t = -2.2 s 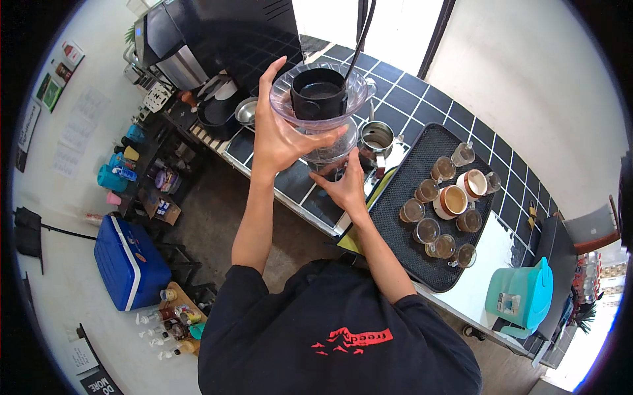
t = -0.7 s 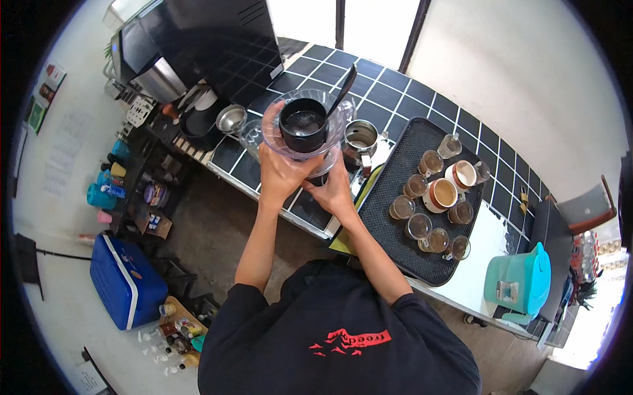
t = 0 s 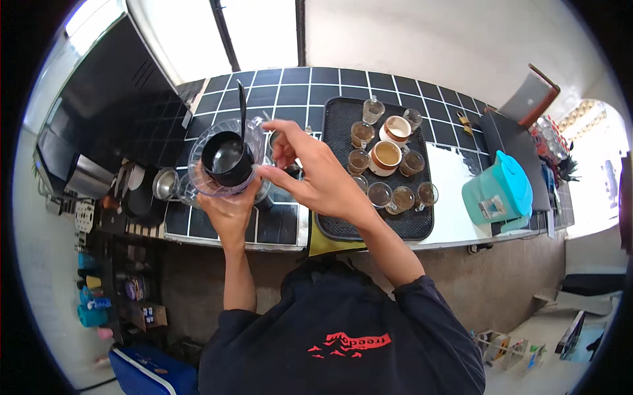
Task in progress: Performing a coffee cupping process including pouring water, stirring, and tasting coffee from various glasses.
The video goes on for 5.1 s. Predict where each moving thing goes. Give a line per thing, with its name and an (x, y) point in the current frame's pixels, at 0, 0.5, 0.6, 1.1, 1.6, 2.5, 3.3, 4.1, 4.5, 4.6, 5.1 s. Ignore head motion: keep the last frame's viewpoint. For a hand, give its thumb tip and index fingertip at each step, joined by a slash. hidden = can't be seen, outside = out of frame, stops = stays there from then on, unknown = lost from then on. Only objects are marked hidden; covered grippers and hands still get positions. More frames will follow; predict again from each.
clear plastic coffee dripper holding a black cup: (228, 162) (234, 153) (238, 151) (254, 161) (260, 159) stops
long metal spoon: (243, 117) (243, 108) (240, 109) (256, 114) (272, 122) (274, 126) (283, 124) (283, 128) (287, 126) (281, 127) (281, 128)
left hand: (259, 171)/(223, 155) (270, 169)/(218, 141) (272, 168)/(220, 139) (273, 180)/(224, 139) (275, 178)/(230, 136) (275, 184)/(240, 136) stops
right hand: (259, 173)/(266, 128) (234, 120)/(249, 119) (236, 119)/(248, 118) (246, 125)/(257, 119) (260, 112)/(274, 129) (267, 109)/(275, 131) (279, 104)/(279, 130) (280, 108)/(280, 132) (281, 107)/(280, 131) (277, 109)/(277, 132) (274, 110)/(277, 132)

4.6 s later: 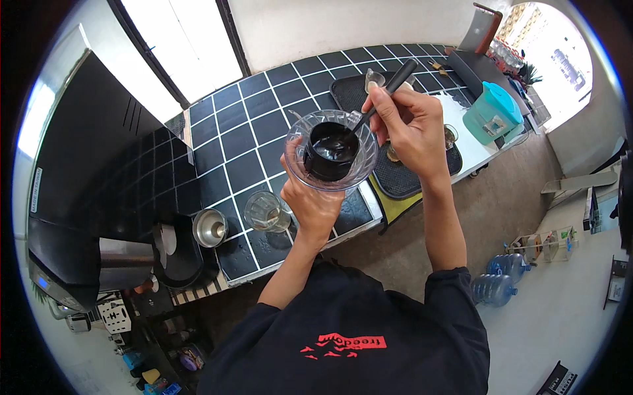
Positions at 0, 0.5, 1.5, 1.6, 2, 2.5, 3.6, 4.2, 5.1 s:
clear plastic coffee dripper holding a black cup: (331, 151) (331, 152) (330, 153) (326, 156) (326, 157) (325, 157) (321, 160) stops
long metal spoon: (376, 107) (376, 107) (381, 109) (375, 111) (361, 105) (361, 109) (364, 100) (379, 108) (368, 125)
left hand: (345, 168)/(300, 138) (346, 168)/(298, 137) (348, 173)/(299, 138) (348, 176)/(296, 140) stops
right hand: (372, 90)/(366, 113) (370, 92)/(366, 114) (380, 98)/(369, 108) (374, 102)/(363, 109) (354, 89)/(353, 104) (363, 77)/(358, 101) (382, 64)/(368, 83) (393, 112)/(375, 104) (369, 120)/(362, 118)

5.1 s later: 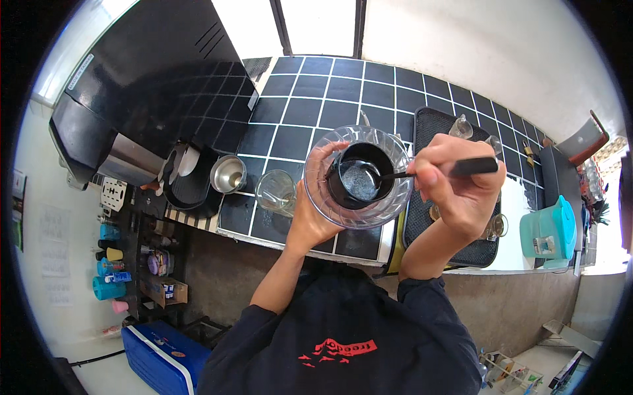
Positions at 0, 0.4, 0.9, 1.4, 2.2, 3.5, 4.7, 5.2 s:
long metal spoon: (415, 175) (417, 186) (426, 176) (440, 169) (447, 168) (527, 186) (485, 192) (482, 192)
left hand: (373, 212)/(340, 144) (375, 211)/(342, 143) (374, 212)/(342, 143) (373, 212)/(341, 142) (373, 206)/(339, 133) (338, 222)/(290, 140) (416, 214)/(421, 208) (420, 215)/(425, 209)
right hand: (418, 170)/(416, 163) (404, 200)/(420, 171) (431, 164)/(432, 174) (485, 138)/(458, 154) (486, 154)/(464, 156) (579, 201)/(560, 197) (509, 190)/(495, 193) (505, 191)/(492, 193)

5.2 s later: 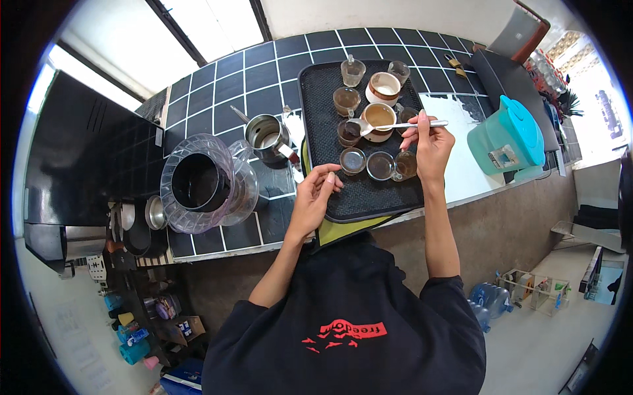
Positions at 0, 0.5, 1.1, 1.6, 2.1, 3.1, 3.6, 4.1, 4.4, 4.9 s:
long metal spoon: (396, 125) (396, 126) hidden hidden (397, 122) (401, 157) (395, 156) stops
left hand: (333, 176)/(339, 167) (338, 180)/(345, 171) (346, 189)/(352, 181) (346, 192)/(351, 181) (345, 191)/(349, 179) (332, 175)/(332, 162) (333, 176)/(334, 164) (333, 177)/(335, 166) (330, 173)/(333, 164) (327, 171)/(334, 164)

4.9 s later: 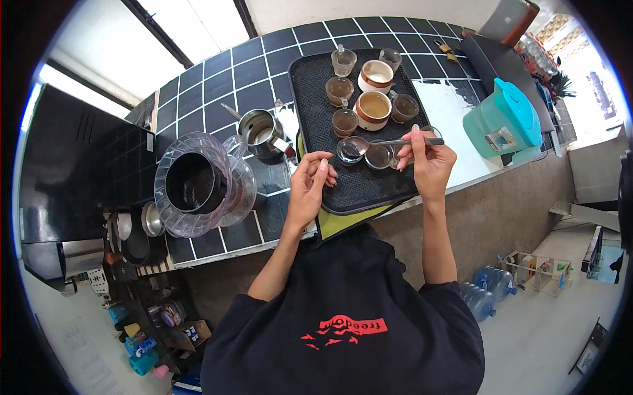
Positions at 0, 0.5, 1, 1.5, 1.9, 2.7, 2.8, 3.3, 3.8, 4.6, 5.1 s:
long metal spoon: (392, 143) (395, 142) (399, 142) (431, 147) (428, 156) (421, 155) (421, 155) (420, 154) (421, 155) (454, 154) (446, 152)
left hand: (325, 163)/(331, 155) (327, 164)/(331, 155) (329, 166)/(331, 156) (335, 168)/(337, 158) (349, 175)/(353, 167) (357, 180)/(361, 172) (357, 180)/(360, 172) (358, 180)/(361, 173) (357, 180)/(361, 173) (374, 186)/(378, 179) (391, 196)/(392, 194)

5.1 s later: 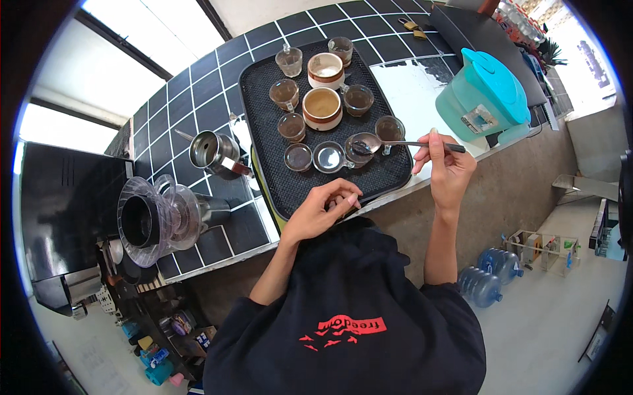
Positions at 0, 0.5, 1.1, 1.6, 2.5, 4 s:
long metal spoon: (408, 144) (401, 144) (417, 136) (442, 128) (431, 128) (449, 126)
left hand: (354, 197)/(357, 194) (353, 197)/(354, 201) (359, 196)/(359, 200) (367, 195)/(368, 197) (368, 192)/(370, 192) (369, 193)/(371, 190)
right hand: (431, 135)/(419, 141) (419, 130)/(411, 139) (447, 119)/(432, 130) (483, 118)/(466, 124) (452, 115)/(442, 123) (487, 117)/(470, 122)

